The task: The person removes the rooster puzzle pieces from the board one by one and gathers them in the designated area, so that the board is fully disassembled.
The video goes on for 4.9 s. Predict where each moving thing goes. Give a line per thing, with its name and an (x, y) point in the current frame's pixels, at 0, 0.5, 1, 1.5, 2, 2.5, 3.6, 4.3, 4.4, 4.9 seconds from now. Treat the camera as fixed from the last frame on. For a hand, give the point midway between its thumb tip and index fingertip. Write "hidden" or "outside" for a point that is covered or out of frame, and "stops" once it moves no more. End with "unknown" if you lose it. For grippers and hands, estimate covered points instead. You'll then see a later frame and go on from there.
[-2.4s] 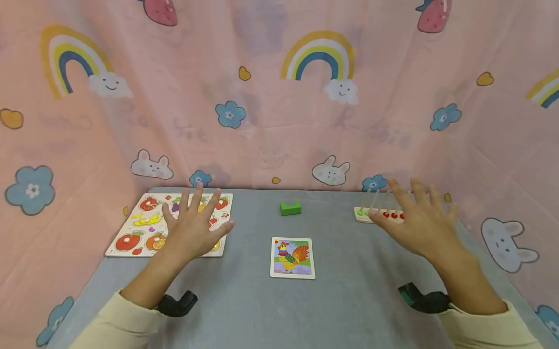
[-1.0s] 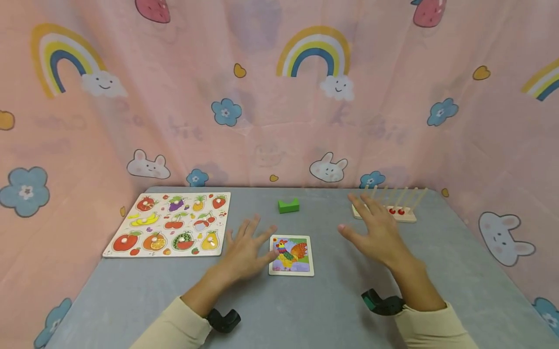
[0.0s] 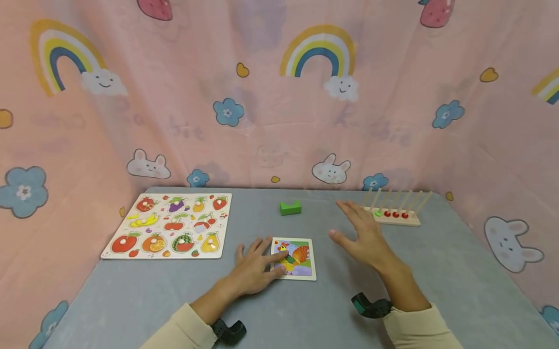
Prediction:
right hand: (341, 217) (328, 213) (309, 214) (294, 221) (291, 230) (289, 240) stops

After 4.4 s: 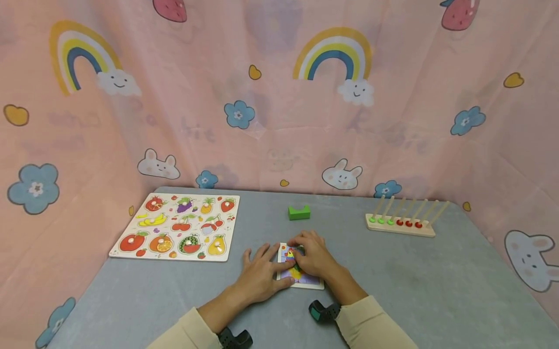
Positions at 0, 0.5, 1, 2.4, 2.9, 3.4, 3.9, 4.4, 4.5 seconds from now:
lilac puzzle piece with sun and rooster head: (287, 251) (287, 251) (288, 251) (320, 237) (345, 238) (360, 246) (363, 254) (361, 261) (361, 261)
right hand: (298, 247) (297, 248) (296, 248) (333, 234) (358, 235) (373, 243) (376, 251) (373, 256) (373, 256)

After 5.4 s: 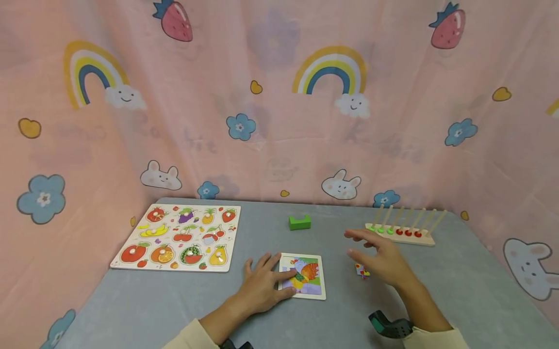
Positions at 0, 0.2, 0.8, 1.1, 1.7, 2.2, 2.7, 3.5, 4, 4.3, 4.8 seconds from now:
right hand: (354, 240) (345, 238) (324, 241) (317, 243) (309, 251) (308, 259) stops

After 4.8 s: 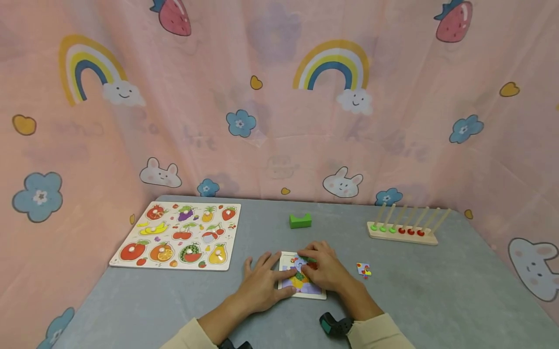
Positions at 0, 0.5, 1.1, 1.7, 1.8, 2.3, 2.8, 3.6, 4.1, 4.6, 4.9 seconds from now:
blue puzzle piece with red comb: (299, 261) (297, 262) (300, 258) (319, 251) (325, 251) (350, 253) (376, 257) (393, 268) (392, 271) stops
right hand: (307, 258) (305, 264) (307, 254) (328, 249) (333, 248) (359, 250) (385, 254) (400, 261) (399, 265) (400, 260) (396, 249)

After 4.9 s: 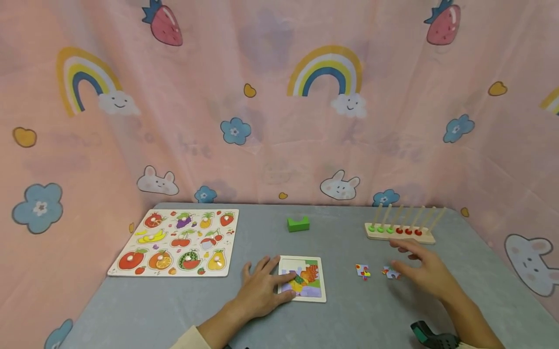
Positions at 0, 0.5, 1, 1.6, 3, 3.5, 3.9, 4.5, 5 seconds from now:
right hand: (394, 249) (375, 241) (353, 242) (334, 244) (319, 259) (317, 264) (316, 265) (318, 264) (319, 261)

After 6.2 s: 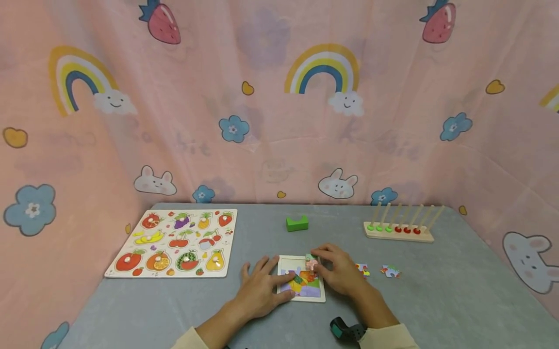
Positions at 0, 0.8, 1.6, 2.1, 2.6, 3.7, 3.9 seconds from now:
green and orange tail puzzle piece: (312, 262) (340, 253) (381, 254) (402, 258) (413, 264) (418, 273) (418, 273)
right hand: (319, 258) (348, 251) (390, 253) (410, 256) (421, 261) (427, 262) (430, 257)

